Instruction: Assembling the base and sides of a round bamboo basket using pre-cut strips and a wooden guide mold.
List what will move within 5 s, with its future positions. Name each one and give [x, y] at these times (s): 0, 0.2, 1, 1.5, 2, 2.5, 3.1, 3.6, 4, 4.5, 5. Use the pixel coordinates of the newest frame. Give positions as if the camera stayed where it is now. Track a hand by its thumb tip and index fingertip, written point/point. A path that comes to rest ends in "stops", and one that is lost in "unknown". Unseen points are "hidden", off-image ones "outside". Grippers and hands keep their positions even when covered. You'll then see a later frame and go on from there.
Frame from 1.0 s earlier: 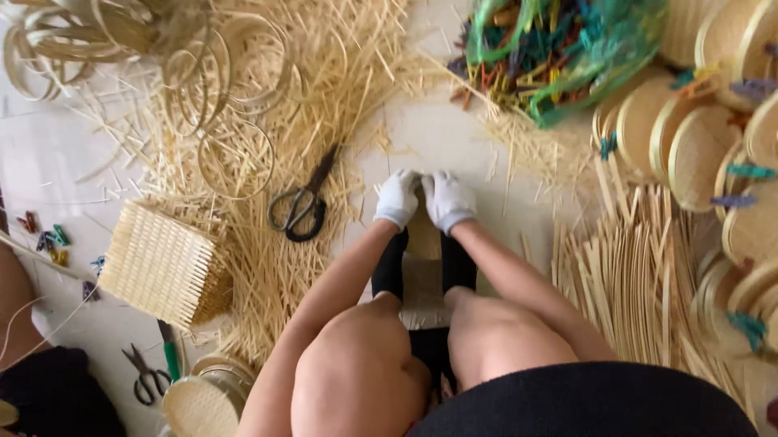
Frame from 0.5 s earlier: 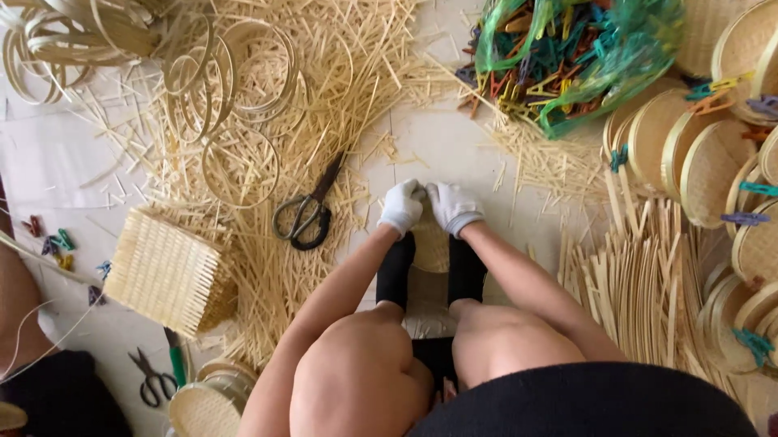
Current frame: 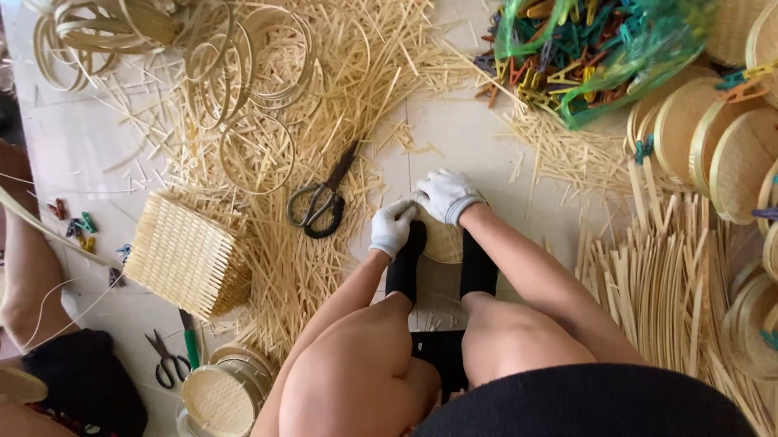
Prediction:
round woven bamboo basket base: [439, 227] [438, 230] [450, 218] [454, 205] [454, 205] [453, 208] [451, 222] [447, 220] [434, 201] [442, 210] [443, 202]
left hand: [413, 208]/[411, 199] [411, 210]/[412, 204] [422, 194]/[425, 183] [216, 262]/[215, 245] [416, 220]/[422, 225] [423, 183]/[426, 180] [422, 188]/[426, 196] [436, 193]/[432, 195] [425, 217]/[421, 197] [434, 222]/[437, 215] [401, 209]/[398, 195]
right hand: [416, 189]/[423, 187] [410, 196]/[420, 197] [472, 177]/[471, 178] [585, 210]/[580, 194] [524, 213]/[521, 197] [488, 188]/[491, 191] [490, 195]/[484, 206] [487, 200]/[492, 184] [463, 211]/[457, 195] [453, 210]/[458, 206] [471, 201]/[472, 194]

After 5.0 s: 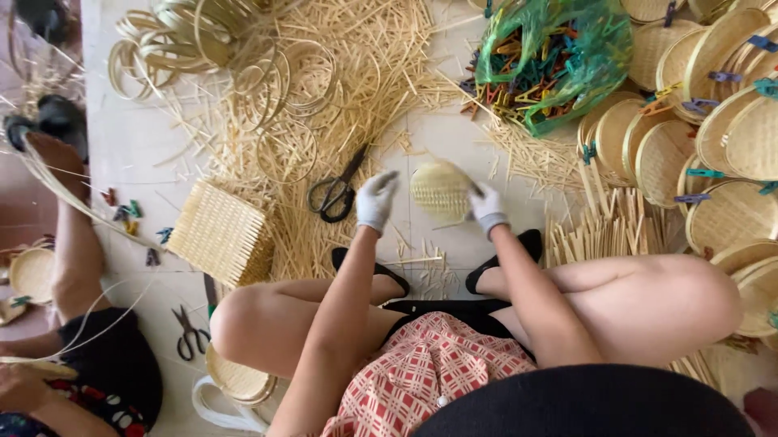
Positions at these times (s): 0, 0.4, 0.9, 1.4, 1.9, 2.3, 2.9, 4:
round woven bamboo basket base: [440, 192] [434, 183] [443, 179] [438, 183] [434, 170] [445, 154] [440, 144] [455, 128]
left hand: [404, 185]/[402, 174] [398, 187]/[395, 166] [421, 210]/[396, 159] [396, 195]/[399, 182] [368, 199]/[348, 171] [388, 214]/[380, 192] [428, 239]/[425, 212] unknown
right hand: [464, 189]/[466, 185] [475, 174]/[470, 175] [489, 168]/[477, 176] [484, 169]/[470, 176] [461, 184]/[460, 172] [452, 186]/[455, 177] [433, 159]/[447, 119] [442, 145]/[458, 106]

